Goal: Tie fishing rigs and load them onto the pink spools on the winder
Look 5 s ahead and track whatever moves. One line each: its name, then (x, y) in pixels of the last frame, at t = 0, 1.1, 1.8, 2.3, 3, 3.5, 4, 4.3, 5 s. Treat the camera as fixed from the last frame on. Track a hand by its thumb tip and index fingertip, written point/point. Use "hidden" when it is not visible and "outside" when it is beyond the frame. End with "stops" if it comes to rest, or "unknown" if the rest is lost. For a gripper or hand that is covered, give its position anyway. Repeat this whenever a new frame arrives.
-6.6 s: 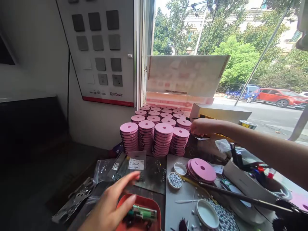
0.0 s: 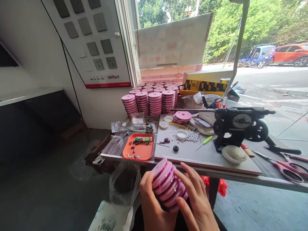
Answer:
short stack of pink spools: (168, 185) (172, 189) (173, 187) (172, 187) (156, 111) (166, 105) (206, 107) stops
left hand: (177, 194)/(152, 174) (174, 196)/(158, 177) (174, 196)/(155, 176) (173, 197)/(153, 174) (163, 116)/(145, 108) (176, 111)/(157, 101) (185, 123)/(179, 107) (183, 126)/(182, 106) (194, 120)/(194, 101)
right hand: (178, 196)/(175, 171) (177, 191)/(173, 170) (184, 181)/(182, 158) (188, 140)/(191, 123) (188, 176)/(182, 164) unknown

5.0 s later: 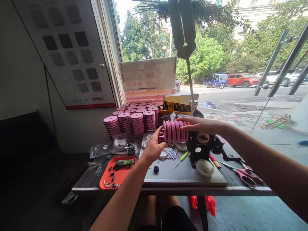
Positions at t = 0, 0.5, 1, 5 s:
short stack of pink spools: (176, 132) (175, 131) (168, 131) (173, 132)
left hand: (168, 143)/(167, 125) (181, 145)/(161, 127) (176, 138)/(157, 128) (144, 141)/(150, 126)
right hand: (179, 127)/(174, 121) (192, 126)/(183, 119) (178, 131)/(171, 122) (191, 133)/(184, 126)

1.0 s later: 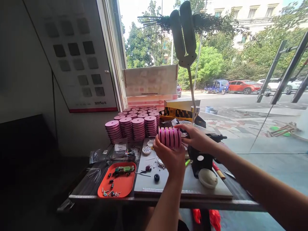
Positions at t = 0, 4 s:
left hand: (178, 145)/(159, 135) (145, 147)/(152, 132)
right hand: (180, 138)/(173, 129) (194, 141)/(186, 133)

